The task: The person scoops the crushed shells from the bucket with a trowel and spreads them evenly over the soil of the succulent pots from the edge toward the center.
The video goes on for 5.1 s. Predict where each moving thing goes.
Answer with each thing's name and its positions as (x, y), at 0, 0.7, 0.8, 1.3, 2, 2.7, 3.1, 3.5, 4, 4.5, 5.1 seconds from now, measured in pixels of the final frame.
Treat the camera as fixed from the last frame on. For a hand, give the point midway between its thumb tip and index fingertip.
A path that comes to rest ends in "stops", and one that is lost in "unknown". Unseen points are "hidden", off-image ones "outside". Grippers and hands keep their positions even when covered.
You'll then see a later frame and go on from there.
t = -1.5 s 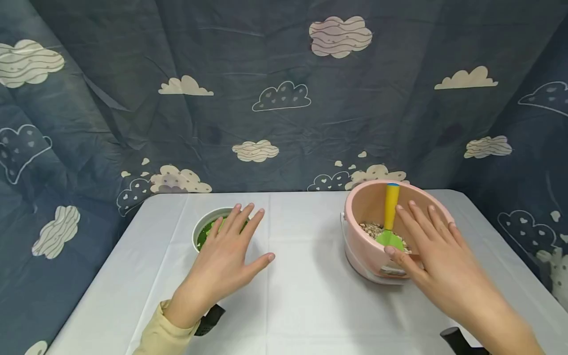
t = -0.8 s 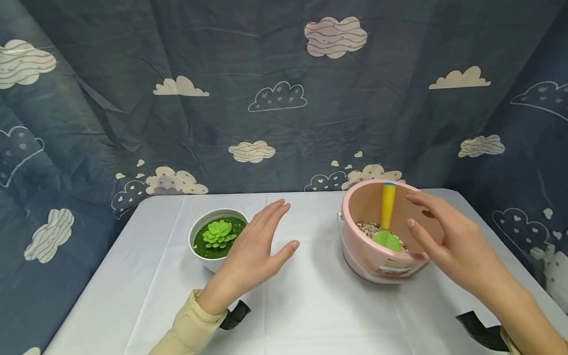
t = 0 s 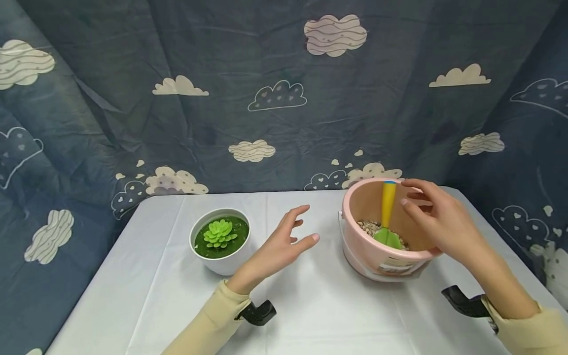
green trowel with yellow handle: (386, 220) (386, 220) (386, 220) (387, 221) (388, 221) (393, 222) (399, 207) (404, 195) (399, 204) stops
left hand: (322, 220) (340, 209) (344, 208) (364, 208) stops
right hand: (407, 194) (396, 192) (395, 191) (393, 191) (394, 191) (396, 195) (416, 179) (430, 175) (421, 185) (413, 187) (410, 184)

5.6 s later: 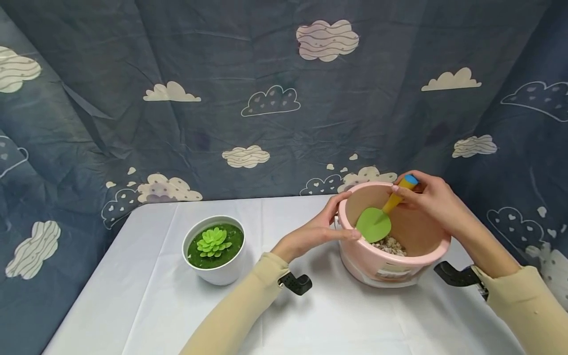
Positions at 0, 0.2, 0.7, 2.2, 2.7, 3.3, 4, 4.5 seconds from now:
green trowel with yellow handle: (388, 208) (387, 208) (385, 208) (382, 220) (382, 226) (386, 225) (392, 221) (403, 221)
right hand: (400, 187) (398, 188) (395, 188) (390, 199) (389, 200) (391, 197) (402, 190) (421, 192)

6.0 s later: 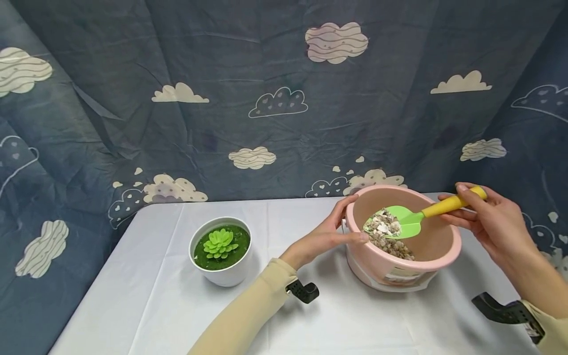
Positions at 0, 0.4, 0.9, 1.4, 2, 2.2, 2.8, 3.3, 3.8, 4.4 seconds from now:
green trowel with yellow handle: (422, 215) (422, 214) (422, 214) (422, 208) (418, 207) (416, 208) (404, 205) (392, 206) (386, 206) (377, 210)
left hand: (369, 214) (368, 212) (369, 215) (352, 218) (330, 217) (322, 220) (292, 220) (255, 225) (223, 236) (220, 241)
right hand: (461, 188) (463, 190) (463, 188) (464, 185) (466, 183) (464, 184) (451, 182) (440, 181) (431, 181) (423, 184)

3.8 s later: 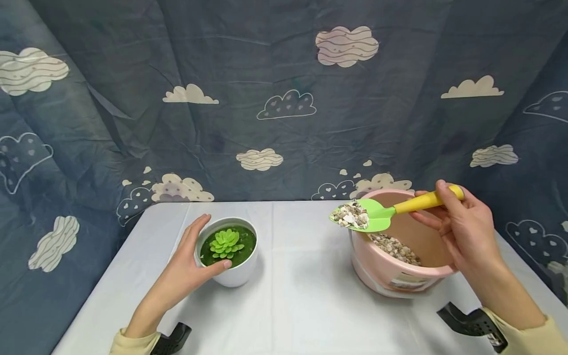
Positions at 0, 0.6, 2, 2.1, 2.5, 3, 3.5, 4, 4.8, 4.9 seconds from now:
green trowel with yellow handle: (394, 210) (385, 214) (329, 227) (326, 229) (308, 238) (291, 236) (284, 232) (276, 232) (265, 232) (265, 232)
right hand: (441, 186) (433, 188) (373, 202) (369, 204) (352, 210) (332, 209) (323, 207) (314, 208) (300, 210) (299, 209)

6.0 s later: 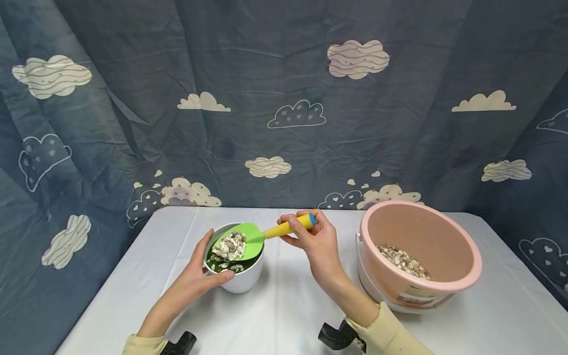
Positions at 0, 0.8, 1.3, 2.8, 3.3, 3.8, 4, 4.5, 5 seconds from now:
green trowel with yellow handle: (264, 236) (260, 234) (256, 230) (249, 220) (254, 220) (253, 224) (255, 225) (260, 223) (265, 229)
right hand: (300, 217) (295, 216) (285, 210) (268, 195) (278, 195) (281, 194) (284, 194) (292, 190) (301, 195)

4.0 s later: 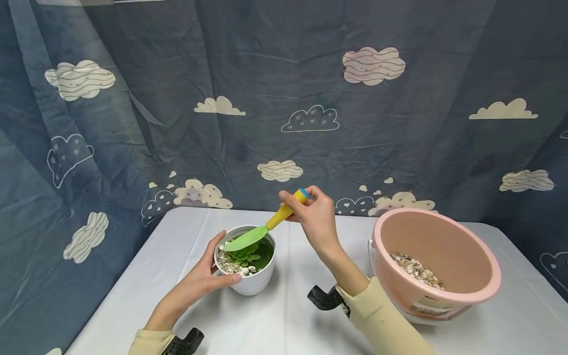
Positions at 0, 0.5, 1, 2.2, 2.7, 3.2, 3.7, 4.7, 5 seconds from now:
green trowel with yellow handle: (267, 227) (272, 225) (277, 231) (331, 224) (362, 229) (391, 228) (424, 232) (472, 238) (469, 244)
left hand: (242, 250) (242, 250) (242, 252) (241, 250) (241, 252) (233, 241) (231, 240) (301, 250) (320, 249)
right hand: (296, 198) (305, 194) (314, 199) (382, 203) (420, 209) (454, 210) (496, 217) (548, 224) (538, 228)

